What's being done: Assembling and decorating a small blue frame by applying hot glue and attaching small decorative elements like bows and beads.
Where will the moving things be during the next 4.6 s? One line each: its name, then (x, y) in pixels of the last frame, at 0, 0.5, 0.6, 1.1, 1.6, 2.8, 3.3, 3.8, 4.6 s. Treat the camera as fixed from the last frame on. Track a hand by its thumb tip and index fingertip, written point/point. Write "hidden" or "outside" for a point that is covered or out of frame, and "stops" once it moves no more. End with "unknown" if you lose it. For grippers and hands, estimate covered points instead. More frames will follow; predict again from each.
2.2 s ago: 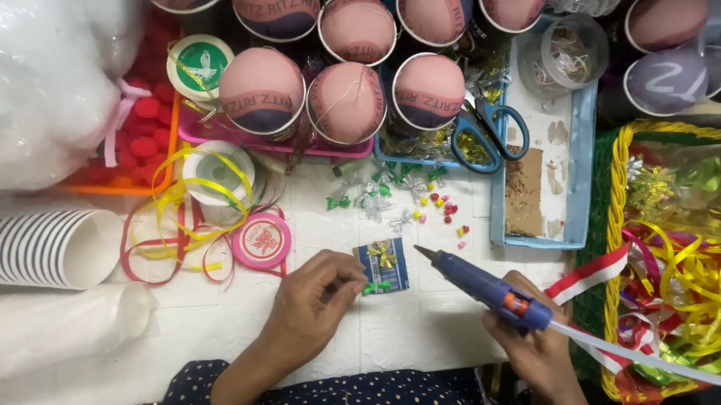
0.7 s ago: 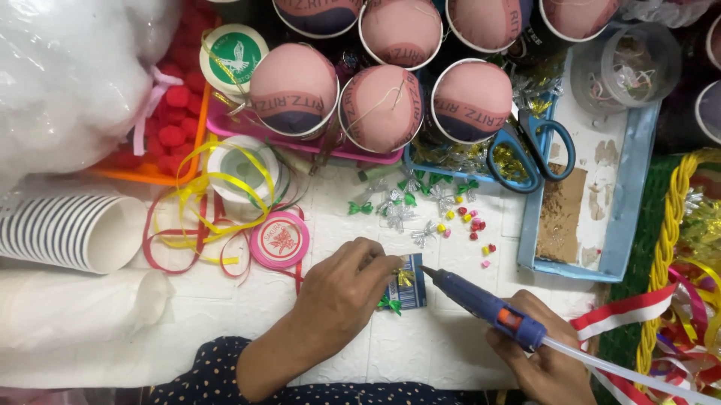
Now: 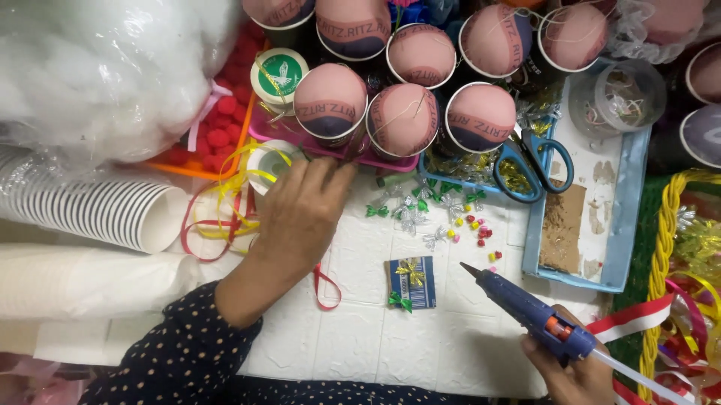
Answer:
blue hot glue gun: (532, 315) (534, 313) (534, 313) (538, 314) (535, 316) (499, 312) (485, 313) (469, 311) (469, 310)
thin wooden stick: (354, 150) (347, 150) (345, 151) (343, 252) (396, 241) (376, 266) (382, 249) stops
left hand: (342, 177)/(350, 163) (337, 158)/(337, 152) (328, 161)/(327, 160) (327, 259)/(320, 274) (404, 246)/(410, 240) (385, 274)/(400, 268) (388, 255)/(400, 250) (389, 254)/(401, 251) (385, 249)/(396, 249)
right hand: (523, 336)/(526, 329) (525, 338)/(537, 319) (526, 339)/(541, 320) (531, 341)/(546, 313) (525, 337)/(530, 323) (498, 328)/(508, 338) (485, 332)/(492, 333) (476, 331)/(482, 330) (477, 330)/(479, 328)

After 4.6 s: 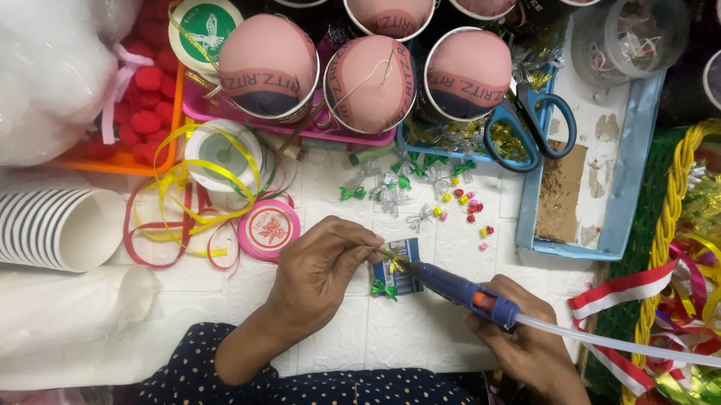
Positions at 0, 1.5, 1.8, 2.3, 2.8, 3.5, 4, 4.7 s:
blue hot glue gun: (462, 292) (464, 292) (466, 292) (477, 291) stops
right hand: (471, 314)/(473, 310) (470, 313)/(473, 309) (472, 313)/(473, 308) (479, 313)/(487, 313) (483, 312)/(486, 291) (483, 315)/(490, 285) (485, 315)/(490, 293) (481, 313)/(486, 308)

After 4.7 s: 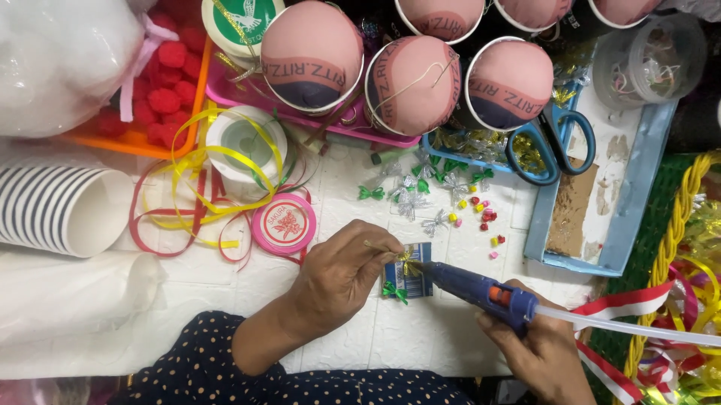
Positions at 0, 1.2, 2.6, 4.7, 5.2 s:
thin wooden stick: (383, 250) (383, 255) (371, 236) (357, 215) (357, 215)
left hand: (387, 254)/(399, 247) (382, 258)/(396, 248) (381, 264)/(371, 216) outside outside
right hand: (485, 319)/(488, 314) (484, 315)/(488, 315) (482, 317)/(485, 294) unknown

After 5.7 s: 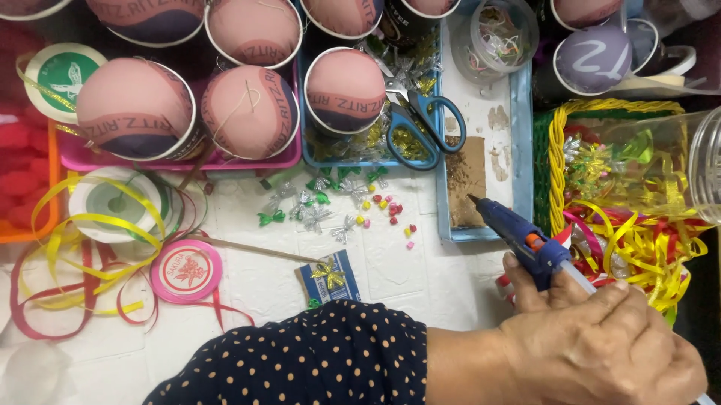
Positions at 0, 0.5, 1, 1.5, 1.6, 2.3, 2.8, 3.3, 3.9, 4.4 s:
blue hot glue gun: (522, 239) (512, 236) (506, 232) (519, 231) (524, 232) (463, 290) (417, 292) (410, 292) (406, 294) (401, 295)
thin wooden stick: (263, 250) (263, 250) (263, 250) (263, 250) (263, 250) (263, 250) (268, 256) (268, 249) (253, 283) (231, 313)
left hand: (651, 330)/(624, 295) (643, 322)/(643, 324) (636, 335)/(649, 321) (646, 331)/(664, 295) (604, 347)/(657, 332) (287, 293)/(286, 286) (265, 265)/(271, 259) (244, 256)/(247, 258) (244, 286)/(256, 267) (232, 339)/(173, 260)
right hand: (510, 382)/(520, 376) (511, 347)/(518, 342) (513, 302)/(518, 299) (537, 270)/(541, 267) (530, 262)/(534, 260) (458, 319)/(462, 304) (419, 319)/(422, 302) (416, 317)/(424, 296) (410, 318)/(417, 304) (404, 318)/(409, 310)

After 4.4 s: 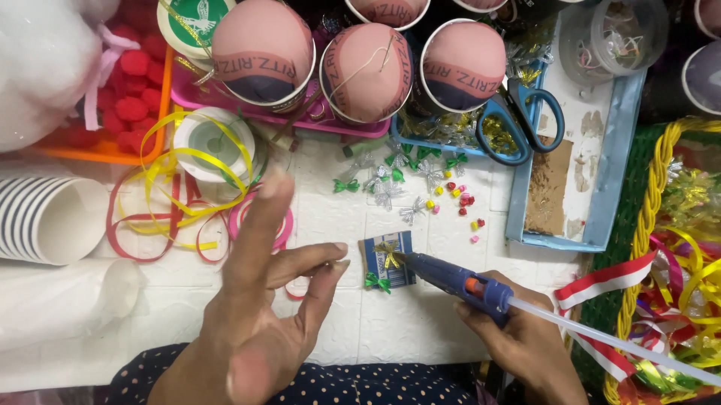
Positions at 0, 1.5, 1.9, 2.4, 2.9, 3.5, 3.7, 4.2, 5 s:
blue hot glue gun: (460, 283) (466, 284) (469, 284) (472, 283) (472, 285) (471, 285) (472, 286) (472, 286) (480, 287)
thin wooden stick: (323, 263) (362, 224) (364, 224) (363, 225) (363, 225) (363, 226) (363, 226) (350, 226) (299, 263)
left hand: (329, 287)/(290, 199) (366, 228)/(365, 209) (364, 231)/(365, 214) (365, 231)/(365, 218) (365, 232)/(365, 218) (364, 231)/(365, 220) (364, 231)/(365, 220) (354, 231)/(352, 218) (295, 259)/(292, 250)
right hand: (461, 306)/(465, 300) (466, 308)/(470, 302) (470, 310)/(477, 300) (470, 310)/(474, 303) (470, 311)/(474, 305) (469, 311)/(474, 305) (469, 311)/(473, 305) (471, 314)/(473, 307) (475, 315)/(479, 295)

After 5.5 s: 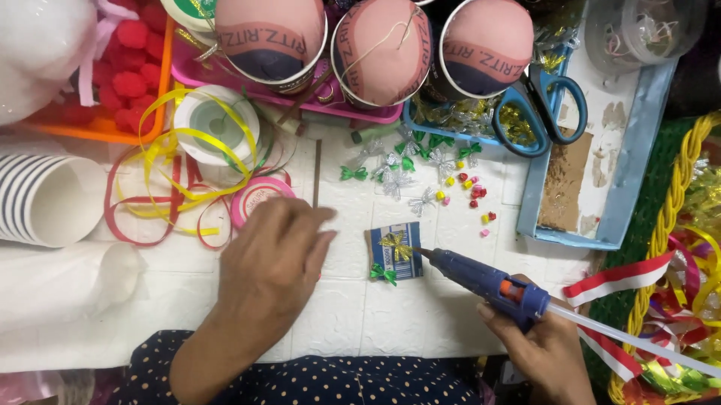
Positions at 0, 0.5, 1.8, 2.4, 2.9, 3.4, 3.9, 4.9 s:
blue hot glue gun: (489, 283) (489, 287) (484, 282) (490, 280) (491, 281) (480, 286) (468, 283) (469, 282)
small green foil bow: (382, 275) (387, 281) (400, 246) stops
left hand: (334, 231)/(330, 212) (371, 269)/(370, 272) (385, 248)/(367, 263) (377, 241)/(354, 256) (374, 240)/(353, 249) (358, 238)/(356, 248) (349, 236)/(356, 250) (369, 243)/(364, 250)
right hand: (484, 312)/(492, 289) (484, 312)/(490, 291) (484, 306)/(492, 284) (486, 305)/(494, 286) (486, 307)/(496, 284) (478, 310)/(485, 295) (468, 308)/(473, 292) (470, 307)/(474, 291)

